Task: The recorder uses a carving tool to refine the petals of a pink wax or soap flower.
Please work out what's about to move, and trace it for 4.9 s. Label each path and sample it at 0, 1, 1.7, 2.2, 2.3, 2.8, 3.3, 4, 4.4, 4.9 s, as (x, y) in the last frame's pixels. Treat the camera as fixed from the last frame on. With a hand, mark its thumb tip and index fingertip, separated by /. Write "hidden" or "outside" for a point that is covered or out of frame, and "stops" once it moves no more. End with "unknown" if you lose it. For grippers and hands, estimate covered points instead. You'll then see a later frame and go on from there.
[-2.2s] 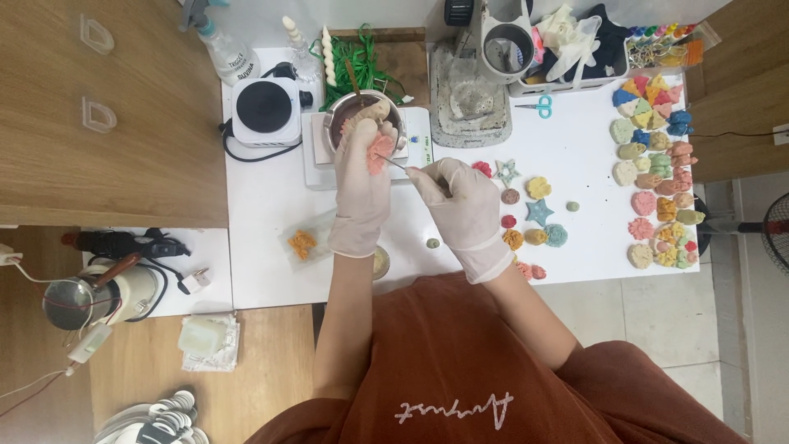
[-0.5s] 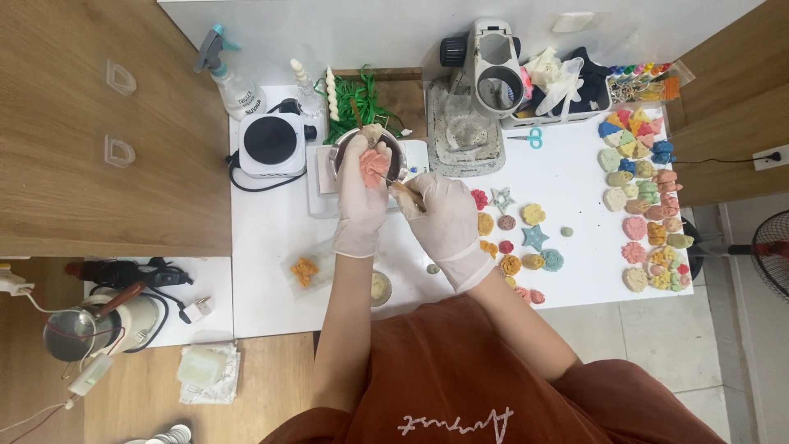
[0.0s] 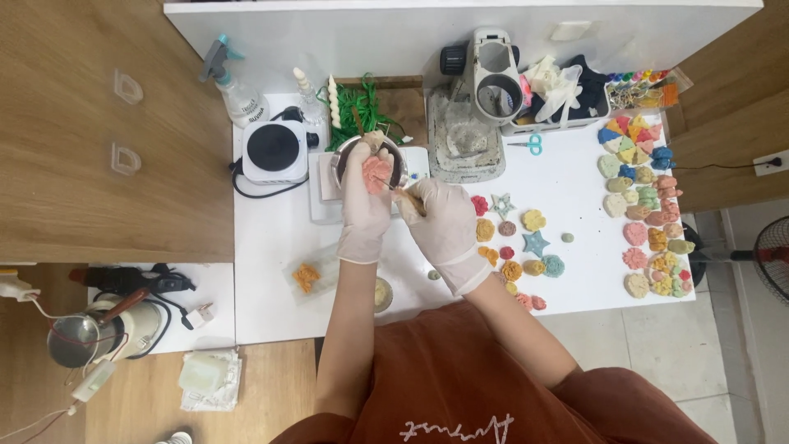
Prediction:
pink wax flower: (377, 173) (369, 173) (388, 168) stops
wooden-handled carving tool: (403, 194) (403, 192) (419, 192) (429, 195) (428, 195) (426, 193) (425, 192) (424, 190) (426, 189) (419, 186)
left hand: (361, 148)/(369, 140) (343, 145)/(364, 140) (415, 162)/(400, 133) (417, 160)/(403, 135) (416, 161)/(402, 141) (416, 159)/(404, 140) (416, 160)/(405, 144) (415, 157)/(405, 143) (416, 159)/(405, 146) (405, 158)/(398, 146)
right hand: (398, 199)/(413, 199) (397, 199)/(411, 191) (415, 198)/(420, 186) (421, 201)/(424, 192) (423, 199)/(421, 193) (425, 199)/(419, 199) (422, 200)/(422, 193) (423, 195)/(422, 195) stops

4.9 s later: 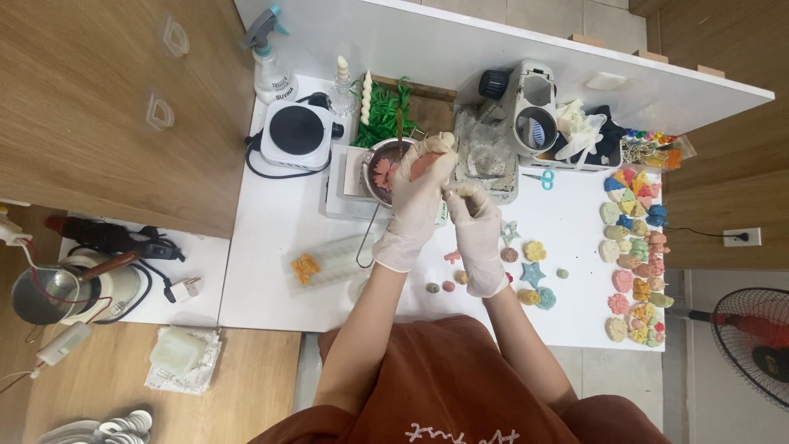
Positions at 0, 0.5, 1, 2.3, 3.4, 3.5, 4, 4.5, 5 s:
pink wax flower: (424, 165) (406, 162) (408, 165) (413, 165) (420, 166) (422, 166) (424, 167) (416, 161) (418, 163)
wooden-handled carving tool: (448, 191) (432, 185) (435, 187) (443, 191) (447, 192) (447, 191) (448, 191) (442, 187) (441, 185)
left hand: (445, 162)/(441, 148) (400, 139)/(404, 137) (403, 142)/(408, 139) (408, 140)/(419, 140) (413, 142)/(422, 141) (418, 142)/(428, 143) (420, 143)/(427, 142) (415, 137)/(422, 136) (413, 139)/(423, 137)
right hand: (449, 197)/(446, 191) (444, 195)/(450, 192) (442, 196)/(451, 196) (436, 196)/(447, 189) stops

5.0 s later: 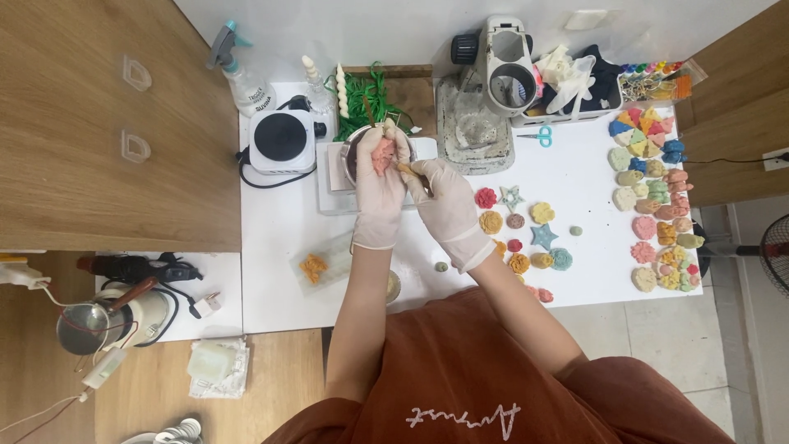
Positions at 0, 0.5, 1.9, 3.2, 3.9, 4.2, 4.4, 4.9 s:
pink wax flower: (383, 154) (386, 155) (384, 158) (372, 155) (359, 160) (354, 160) stops
wooden-handled carving tool: (409, 171) (409, 170) (408, 175) (425, 158) (409, 157) (409, 158) (410, 157) (462, 147)
left hand: (373, 132)/(383, 128) (378, 132)/(389, 129) (379, 136)/(381, 130) (355, 135)/(375, 134) (342, 140)/(357, 140) (337, 141)/(347, 140) (330, 142)/(340, 143) (336, 142)/(350, 143)
right hand: (407, 178)/(414, 170) (403, 175)/(410, 168) (402, 180)/(409, 173) (439, 157)/(431, 174) (413, 158)/(421, 167) (409, 164)/(422, 164) (409, 164)/(424, 162) (470, 148)/(469, 153)

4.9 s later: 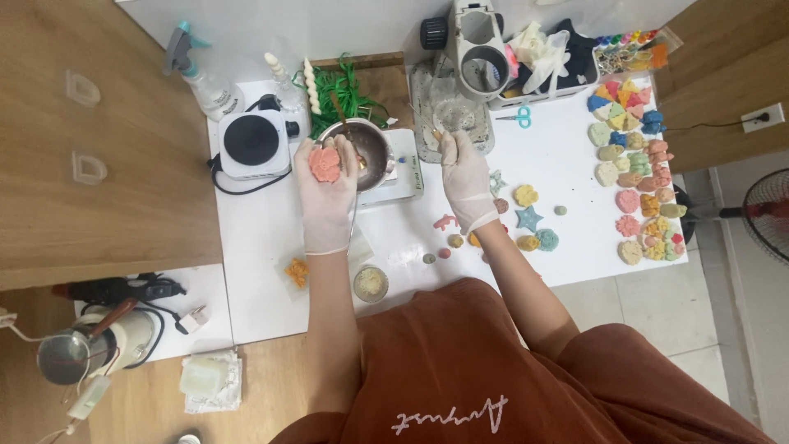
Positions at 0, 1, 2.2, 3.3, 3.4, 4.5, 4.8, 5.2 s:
pink wax flower: (324, 163) (336, 152) (336, 147) (332, 144) (334, 146) (344, 145) (351, 143) (363, 143)
wooden-handled carving tool: (438, 136) (409, 91) (387, 61) (374, 109) (377, 106) (427, 144) (445, 152) (428, 165)
left hand: (306, 143)/(320, 143) (358, 141)/(346, 138) (359, 133)/(348, 136) (361, 141)/(331, 130) (360, 146)/(331, 132) (318, 127)/(350, 118) (323, 119)/(359, 113) (334, 117)/(371, 116)
right hand: (445, 137)/(445, 141) (399, 106)/(406, 105) (383, 73)/(395, 69) (363, 126)/(369, 119) (369, 127)/(383, 120) (426, 156)/(426, 131) (439, 164)/(435, 145) (421, 169)/(424, 155)

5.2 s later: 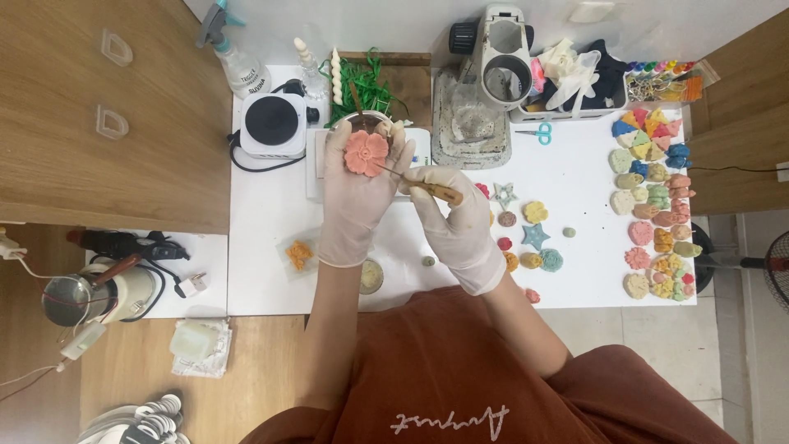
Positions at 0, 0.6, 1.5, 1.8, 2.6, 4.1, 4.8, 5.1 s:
pink wax flower: (366, 153) (378, 156) (381, 160) (378, 165) (361, 156) (317, 205) (307, 246) (322, 272)
wooden-handled carving tool: (423, 185) (419, 184) (401, 207) (422, 187) (438, 189) (416, 168) (473, 169) (488, 146)
left hand: (342, 124)/(378, 127) (352, 126)/(387, 131) (368, 127)/(387, 137) (365, 132)/(380, 137) (343, 124)/(363, 130) (292, 181)/(314, 176) (279, 225)/(300, 215) (294, 251)/(314, 236)
right hand: (416, 188)/(420, 175) (407, 185)/(417, 172) (390, 203)/(385, 185) (407, 193)/(409, 182) (431, 196)/(431, 184) (417, 179)/(416, 160) (470, 170)/(473, 165) (488, 146)/(485, 143)

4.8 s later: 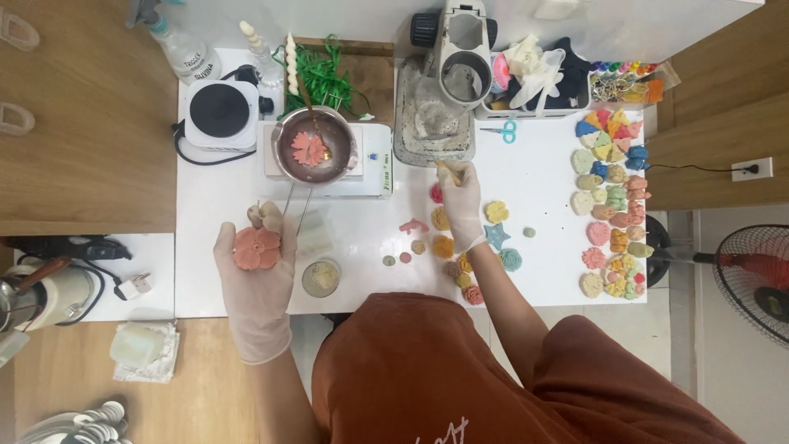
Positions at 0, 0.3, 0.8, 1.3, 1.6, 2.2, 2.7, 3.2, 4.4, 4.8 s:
pink wax flower: (256, 248) (272, 276) (291, 330) (348, 322) (350, 315) (323, 311) (308, 314) (283, 298) (307, 269) (305, 262)
wooden-handled carving tool: (443, 166) (461, 142) (436, 169) (435, 175) stops
left hand: (225, 226)/(250, 214) (241, 254)/(265, 237) (258, 316)/(279, 298) (314, 304)/(335, 288) (322, 292)/(341, 306) (300, 280)/(317, 294) (287, 280)/(296, 298) (255, 273)/(286, 263) (277, 244)/(320, 223) (274, 239)/(315, 224)
right hand: (439, 168)/(443, 162) (461, 143)/(458, 139) (431, 175)/(436, 166) (387, 227)/(369, 240) (362, 264)/(354, 270) (355, 257)/(351, 265) (345, 261)/(323, 272) (352, 237)/(346, 234) (325, 276)/(323, 255) (323, 280)/(316, 256)

